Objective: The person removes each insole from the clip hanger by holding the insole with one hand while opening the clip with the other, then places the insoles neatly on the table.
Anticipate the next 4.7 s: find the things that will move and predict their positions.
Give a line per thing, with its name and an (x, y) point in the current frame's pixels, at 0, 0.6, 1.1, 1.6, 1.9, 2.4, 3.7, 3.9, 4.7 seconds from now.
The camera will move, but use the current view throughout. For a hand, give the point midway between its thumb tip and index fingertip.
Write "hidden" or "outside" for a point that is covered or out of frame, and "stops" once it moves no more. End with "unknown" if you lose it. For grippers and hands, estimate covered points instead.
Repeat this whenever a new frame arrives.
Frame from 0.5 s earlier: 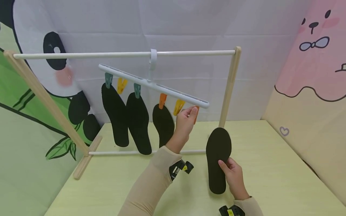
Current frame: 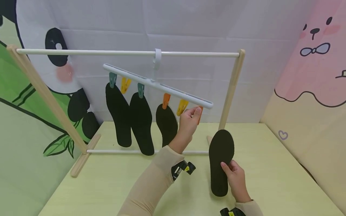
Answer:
black insole: (220, 162) (222, 162) (225, 162) (227, 162) (228, 162) (229, 162) (232, 159) stops
right hand: (216, 161) (218, 161) (222, 161) (224, 162) (225, 161) (226, 161) (228, 158) stops

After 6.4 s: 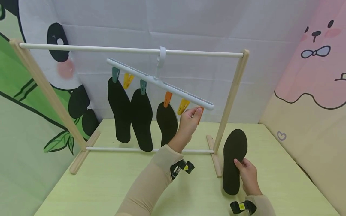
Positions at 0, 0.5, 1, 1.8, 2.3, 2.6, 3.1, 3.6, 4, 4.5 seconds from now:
black insole: (233, 160) (233, 161) (233, 163) (234, 166) (235, 166) (235, 166) (236, 167) stops
right hand: (230, 158) (230, 158) (230, 160) (231, 163) (232, 163) (232, 163) (233, 164) stops

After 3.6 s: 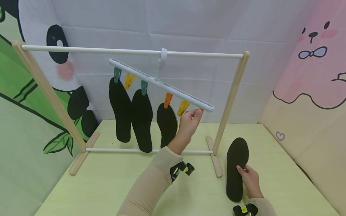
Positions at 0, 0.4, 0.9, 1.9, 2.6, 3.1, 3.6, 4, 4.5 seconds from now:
black insole: (236, 168) (235, 168) (236, 169) (234, 170) (234, 171) (235, 173) (235, 174) stops

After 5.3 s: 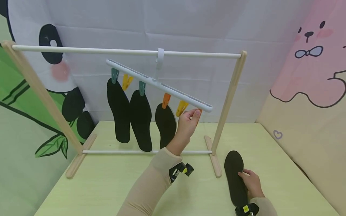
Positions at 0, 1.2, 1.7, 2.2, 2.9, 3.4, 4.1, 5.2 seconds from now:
black insole: (167, 128) (167, 128) (167, 128) (167, 128) (167, 128) (186, 136) (193, 137) (193, 139)
pale blue hanger with colored clips: (159, 86) (172, 88) (172, 88) (174, 88) (176, 88) (177, 88) (184, 89) (184, 89)
left hand: (195, 111) (197, 112) (173, 100) (177, 96) (179, 98) (179, 97) (184, 97) (185, 98)
right hand: (236, 170) (226, 160) (215, 156) (209, 155) (186, 156) (184, 159) stops

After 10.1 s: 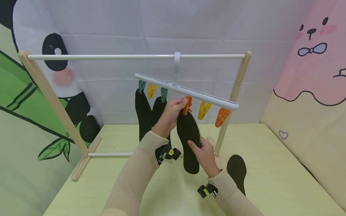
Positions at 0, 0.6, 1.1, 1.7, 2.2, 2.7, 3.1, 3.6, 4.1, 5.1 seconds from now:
black insole: (189, 141) (190, 141) (189, 142) (190, 143) (191, 144) (192, 144) (191, 145) (191, 145) (191, 146) (192, 148)
right hand: (184, 141) (184, 141) (184, 142) (185, 142) (186, 144) (186, 144) (186, 144) (186, 145) (186, 145) (187, 148)

